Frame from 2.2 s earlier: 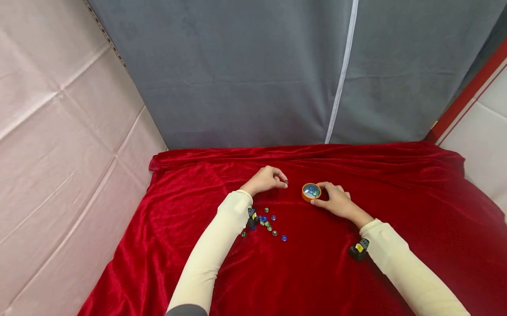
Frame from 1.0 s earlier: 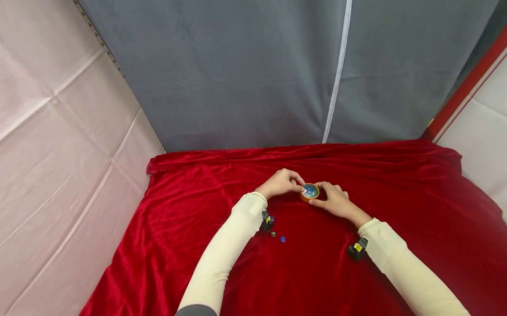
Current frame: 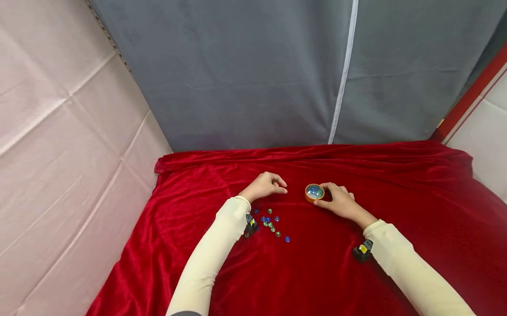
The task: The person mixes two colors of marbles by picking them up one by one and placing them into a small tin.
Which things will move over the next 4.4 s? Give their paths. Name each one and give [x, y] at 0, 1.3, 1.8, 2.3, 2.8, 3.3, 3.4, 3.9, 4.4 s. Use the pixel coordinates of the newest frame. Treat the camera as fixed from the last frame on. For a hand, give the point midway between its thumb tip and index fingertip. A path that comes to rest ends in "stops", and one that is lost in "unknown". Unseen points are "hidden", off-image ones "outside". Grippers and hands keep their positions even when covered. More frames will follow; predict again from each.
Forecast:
blue glass marble: [257, 212] [257, 212] [257, 211] [256, 211] [257, 210] [256, 209] [256, 208] [263, 197] [285, 190]
left hand: [287, 190] [258, 206] [257, 213] [256, 214] [256, 214] [256, 213] [256, 212] [264, 200] [286, 193]

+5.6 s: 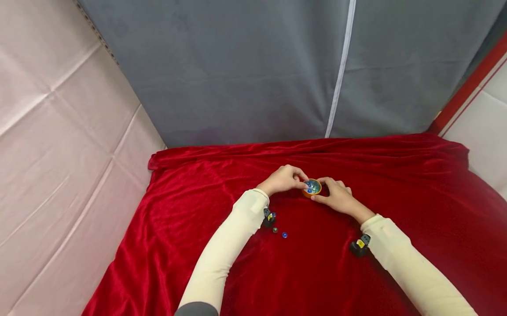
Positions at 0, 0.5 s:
left hand: [309, 185] [293, 186]

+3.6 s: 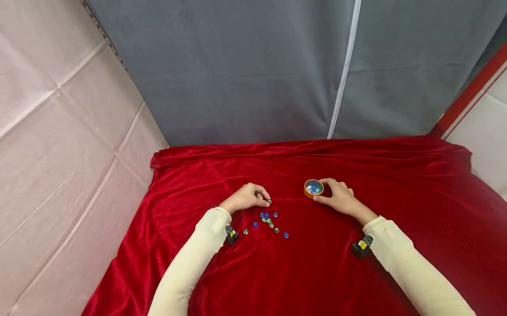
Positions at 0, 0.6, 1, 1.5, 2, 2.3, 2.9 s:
green glass marble: [269, 202] [280, 190] [289, 183] [301, 179] [308, 181] [309, 184] hidden
left hand: [270, 204] [280, 193] [290, 186] [302, 181] [311, 183] [311, 183] [300, 184]

